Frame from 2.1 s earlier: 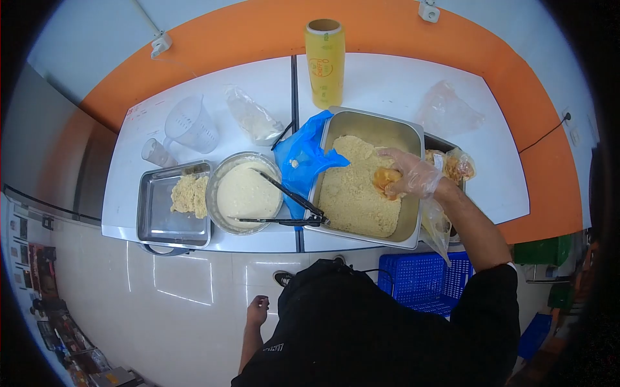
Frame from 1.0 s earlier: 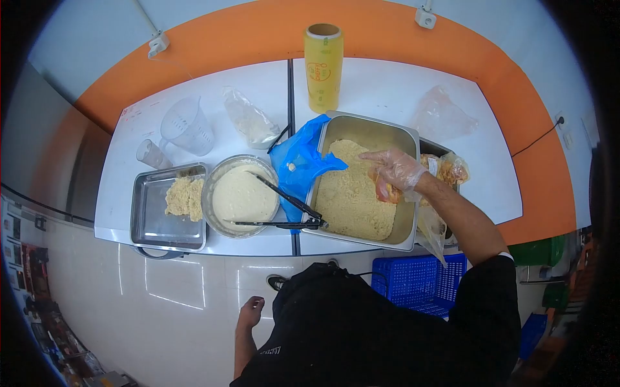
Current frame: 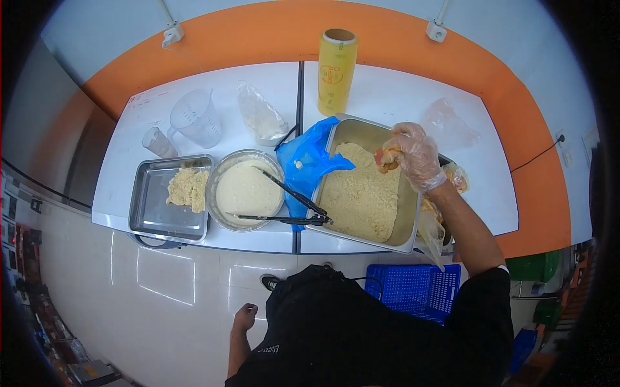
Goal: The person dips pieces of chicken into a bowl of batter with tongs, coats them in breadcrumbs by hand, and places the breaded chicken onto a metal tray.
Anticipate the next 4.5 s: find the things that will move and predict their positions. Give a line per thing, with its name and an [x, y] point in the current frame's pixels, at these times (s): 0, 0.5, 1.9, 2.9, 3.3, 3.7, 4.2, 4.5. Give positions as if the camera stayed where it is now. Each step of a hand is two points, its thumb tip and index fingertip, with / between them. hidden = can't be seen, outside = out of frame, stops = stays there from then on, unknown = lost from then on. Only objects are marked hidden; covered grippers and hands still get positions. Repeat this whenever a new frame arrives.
chicken piece: [387, 158] [384, 174] [383, 182] [381, 177] [383, 178] [385, 175] [381, 174] [378, 177]
left hand: [255, 308]/[254, 308] [259, 314]/[257, 315] [384, 179]/[380, 175] [381, 165]/[380, 171] [383, 164]/[383, 171] [382, 155]/[389, 162] [383, 168]/[384, 176] [383, 168]/[380, 175]
right hand: [395, 147]/[393, 142] [383, 153]/[379, 161] [395, 183]/[390, 169] [395, 171]/[390, 163] [394, 163]/[390, 154] [400, 160]/[393, 155] [395, 174]/[389, 153] [398, 176]/[387, 159]

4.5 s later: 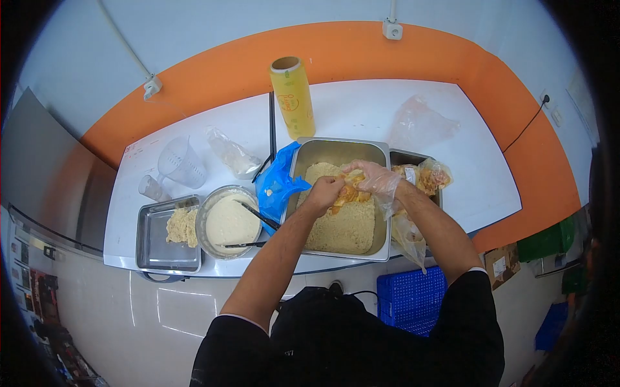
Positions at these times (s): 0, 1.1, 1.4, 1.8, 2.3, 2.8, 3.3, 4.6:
chicken piece: [351, 191] [353, 175] [371, 184] [319, 251] [225, 217] [222, 217] [222, 217] [221, 228]
black tongs: [259, 230] [259, 230] [259, 230] [259, 230] [259, 230] [259, 230] [226, 221] [239, 224]
left hand: [344, 182]/[345, 189] [341, 169]/[339, 166] [311, 195]/[322, 192] [222, 299]/[231, 300] [242, 363]/[244, 364] [217, 347]/[219, 349] [211, 343]/[214, 344] [214, 343]/[217, 345]
right hand: [360, 187]/[347, 172] [365, 169]/[358, 155] [384, 168]/[369, 149] [286, 217]/[264, 193] [212, 223]/[207, 216] [243, 253]/[237, 217] [213, 245]/[201, 211] [220, 239]/[230, 221]

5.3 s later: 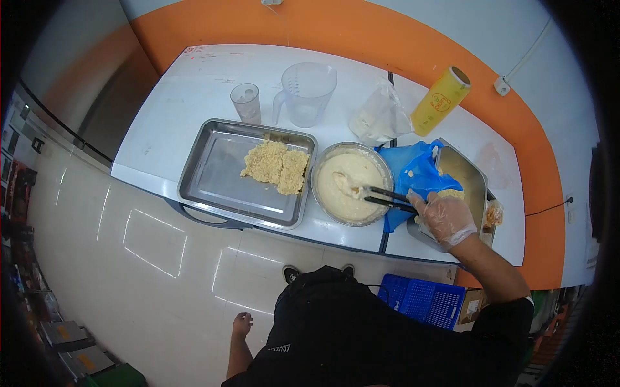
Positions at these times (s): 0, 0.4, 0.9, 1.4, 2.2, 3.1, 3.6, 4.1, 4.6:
chicken piece: [348, 185] [348, 181] [348, 180] [347, 179] [370, 173] [366, 164] [356, 152] [368, 158] [361, 172]
black tongs: [390, 198] [402, 185] [402, 206] [396, 198] [406, 207] [397, 201] [389, 187] [402, 204] [396, 215]
left hand: [249, 314]/[248, 314] [249, 315]/[249, 316] [254, 318]/[254, 319] [254, 317]/[254, 317] [254, 315]/[253, 316] [252, 315]/[250, 315] [258, 328]/[258, 329] [251, 326]/[250, 327] [245, 307]/[244, 308]
right hand: [433, 211]/[422, 193] [441, 210]/[436, 189] [430, 223]/[427, 191] [426, 219]/[422, 206] [437, 217]/[420, 226] [391, 244]/[387, 248] [379, 244]/[370, 234] [419, 249]/[421, 226] [412, 253]/[415, 234]

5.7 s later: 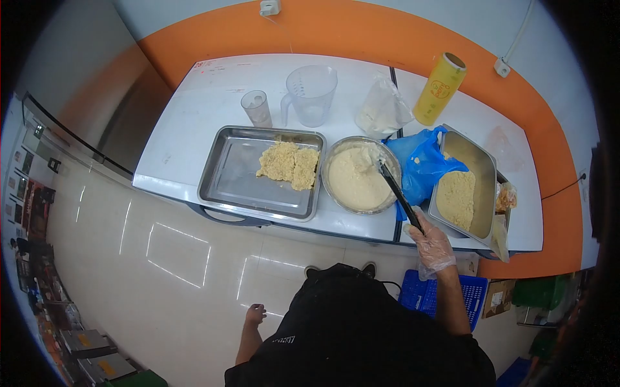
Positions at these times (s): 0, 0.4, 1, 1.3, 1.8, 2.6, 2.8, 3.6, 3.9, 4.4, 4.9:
chicken piece: [365, 160] [369, 155] [374, 157] [377, 150] [375, 156] [374, 158] [375, 156] [382, 157] [386, 157] [391, 161] [389, 168]
black tongs: [400, 196] [403, 196] [406, 195] [410, 195] [410, 200] [412, 200] [413, 200] [416, 197] [420, 196] stops
right hand: [411, 229]/[416, 212] [413, 229]/[418, 212] [418, 229]/[424, 212] [422, 231]/[428, 212] [420, 231]/[425, 215] [425, 233]/[429, 216] [426, 232]/[430, 214] [427, 228]/[432, 213] [433, 230]/[437, 215] [437, 231]/[441, 216] [440, 234]/[446, 218]

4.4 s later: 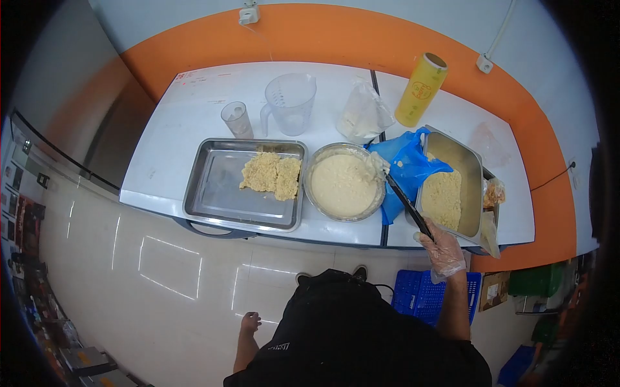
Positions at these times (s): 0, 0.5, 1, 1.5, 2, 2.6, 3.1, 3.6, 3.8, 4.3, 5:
chicken piece: [374, 166] [372, 173] [376, 168] [377, 167] [367, 158] [468, 171] [451, 202] stops
black tongs: [408, 205] [408, 204] [412, 203] [411, 204] [418, 202] [509, 214] [512, 210] [438, 188] [394, 186] [402, 175] [392, 175]
left hand: [257, 313]/[257, 314] [255, 309]/[254, 309] [254, 309]/[253, 310] [255, 312]/[254, 312] [257, 314]/[256, 312] [274, 303]/[271, 299] [288, 287]/[285, 287] [281, 307]/[279, 308] [279, 309]/[277, 309] [283, 314]/[279, 312] [294, 314]/[291, 313]
right hand: [423, 236]/[427, 219] [426, 237]/[432, 221] [429, 238]/[437, 220] [427, 238]/[434, 221] [435, 236]/[437, 221] [512, 251]/[517, 234] [527, 233]/[525, 229] [473, 212]/[472, 200] [428, 204]/[425, 192] [435, 175]/[432, 156] [423, 209]/[423, 187]

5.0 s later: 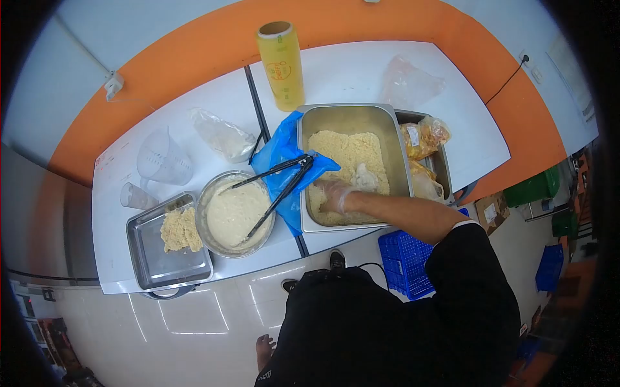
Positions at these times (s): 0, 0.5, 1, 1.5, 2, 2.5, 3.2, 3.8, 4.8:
chicken piece: [365, 178] [362, 175] [358, 172] [354, 170] [348, 155] [348, 187] [357, 162] hidden hidden
left hand: [266, 335]/[266, 335] [278, 339]/[278, 338] [275, 338]/[274, 337] stops
right hand: [324, 209]/[319, 180] [360, 174]/[374, 166] [331, 166]/[335, 147] [358, 181]/[355, 169] [359, 163]/[350, 157] [350, 226]/[351, 204] [355, 157]/[355, 146] [342, 221]/[328, 204] [331, 165]/[335, 149]

